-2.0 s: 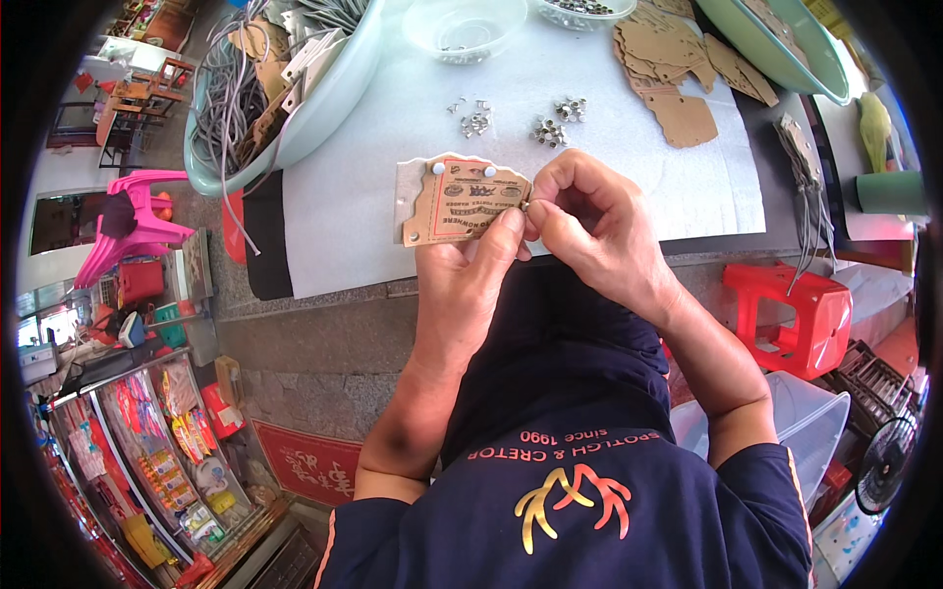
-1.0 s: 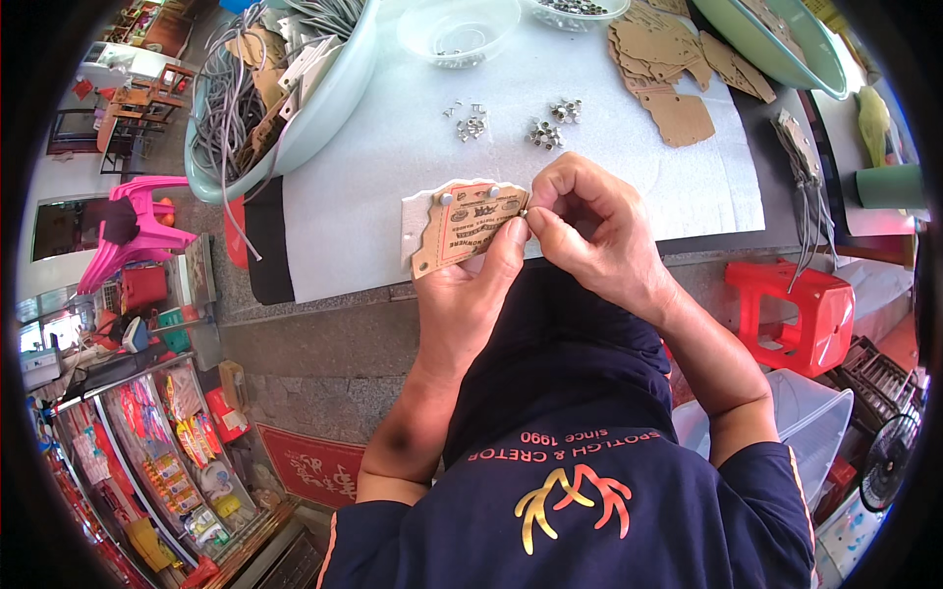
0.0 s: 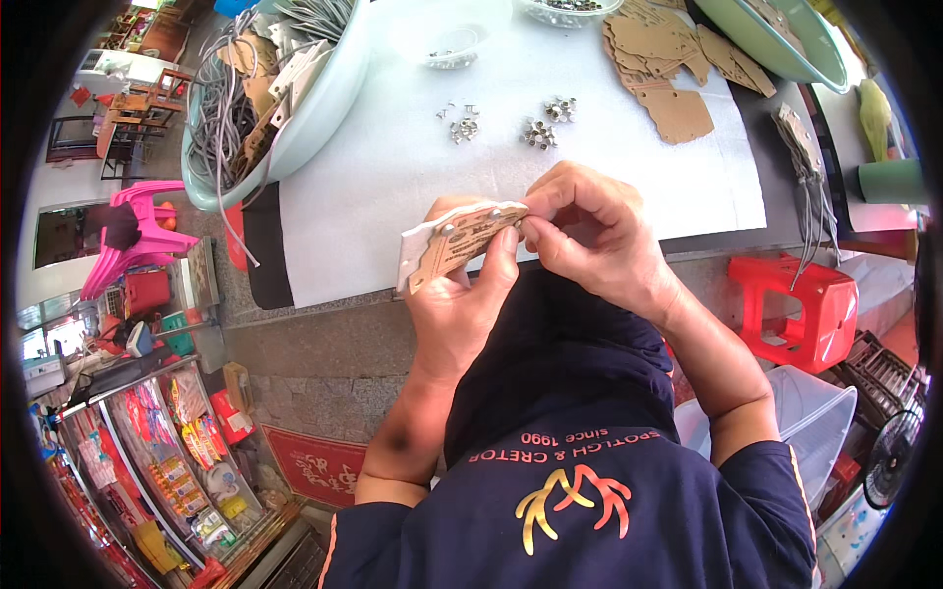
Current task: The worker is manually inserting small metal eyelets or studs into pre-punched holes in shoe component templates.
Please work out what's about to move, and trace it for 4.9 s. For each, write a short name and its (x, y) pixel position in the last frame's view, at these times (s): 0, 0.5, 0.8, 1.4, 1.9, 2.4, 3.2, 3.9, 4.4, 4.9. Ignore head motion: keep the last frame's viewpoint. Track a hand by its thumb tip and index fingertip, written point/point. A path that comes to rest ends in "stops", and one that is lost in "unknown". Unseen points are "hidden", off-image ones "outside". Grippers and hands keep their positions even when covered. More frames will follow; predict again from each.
studded brown tag with white backing: (460, 240) (457, 231) (452, 237) (461, 234) (468, 213) (450, 206) (448, 221) (451, 208) hidden hidden
left hand: (512, 237)/(506, 216) (505, 227)/(497, 204) (501, 233)/(491, 209) (510, 247)/(503, 215) (515, 226)/(513, 189) (494, 216)/(480, 180) (492, 240)/(473, 197) (488, 228)/(488, 183) (488, 199)/(490, 175) (496, 199)/(499, 189)
right hand: (528, 231)/(530, 219) (522, 219)/(530, 210) (523, 227)/(525, 215) (535, 242)/(536, 224) (535, 231)/(538, 211) (531, 214)/(519, 207) (521, 251)/(520, 240) (524, 227)/(538, 231) (783, 1)/outside (715, 81)/(718, 71)

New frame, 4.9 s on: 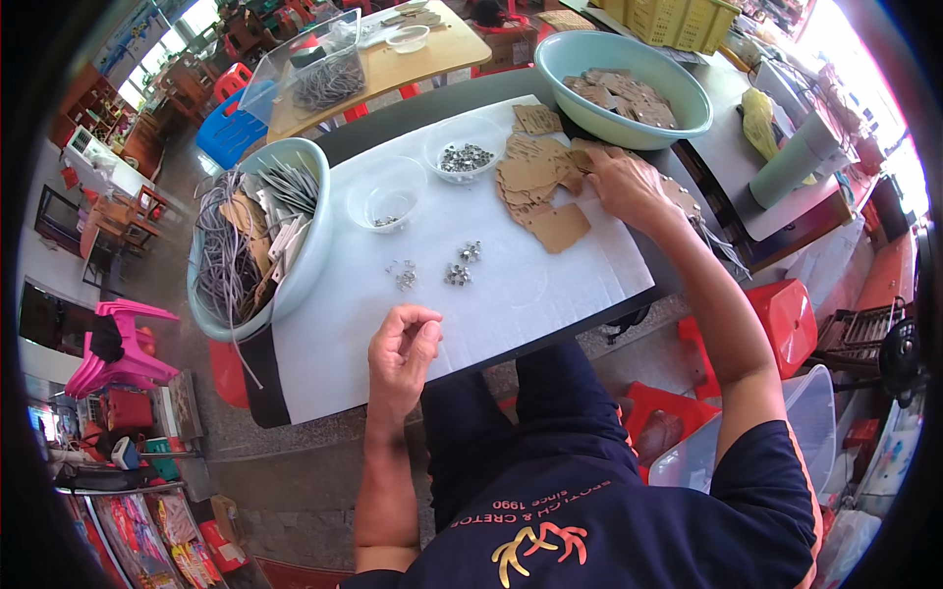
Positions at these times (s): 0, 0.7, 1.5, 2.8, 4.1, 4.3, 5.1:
brown printed cardboard tag: (589, 155) (594, 171) (489, 267) (527, 228) (522, 230) (503, 254) (432, 348)
stack of white backing cards: hidden hidden hidden (296, 244) (332, 312) (364, 333) (344, 334)
left hand: (434, 327)/(435, 320) (433, 325)/(436, 321) (462, 330)/(464, 307) (302, 242)/(285, 244) (320, 332)/(311, 287) (360, 349)/(356, 299) (413, 386)/(424, 369)
right hand: (596, 182)/(598, 171) (601, 202)/(609, 191) (527, 248)/(517, 257) (522, 262)/(517, 264) (519, 270)/(513, 266) unknown

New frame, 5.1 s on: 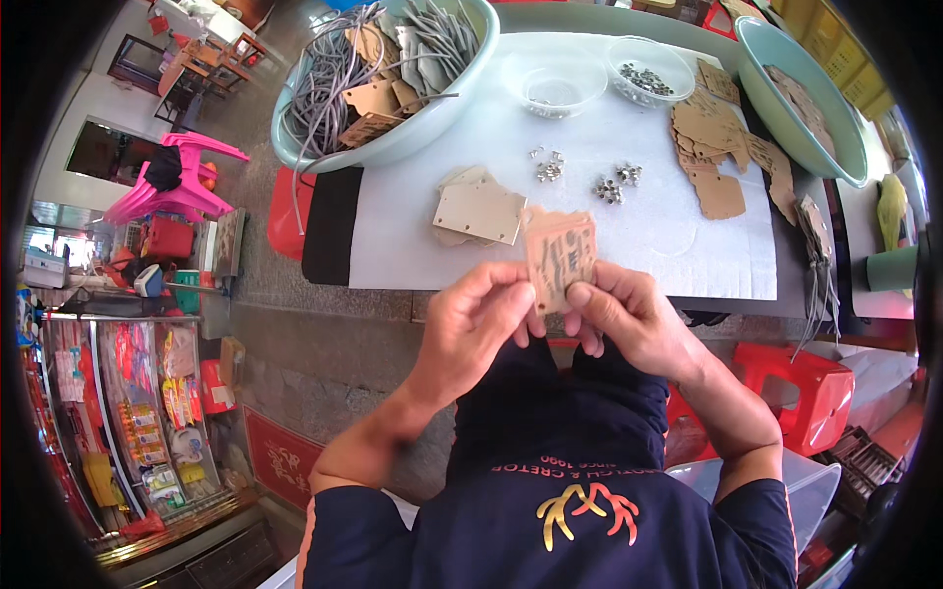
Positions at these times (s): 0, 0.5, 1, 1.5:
brown printed cardboard tag: (560, 256) (445, 294) (422, 279) (404, 252)
left hand: (526, 291)/(540, 276) (431, 315)/(434, 302) (415, 298)/(417, 291) (394, 273)/(402, 238)
right hand: (579, 286)/(561, 308) (526, 242)/(519, 201) (517, 236)/(516, 216) (512, 258)/(520, 241)

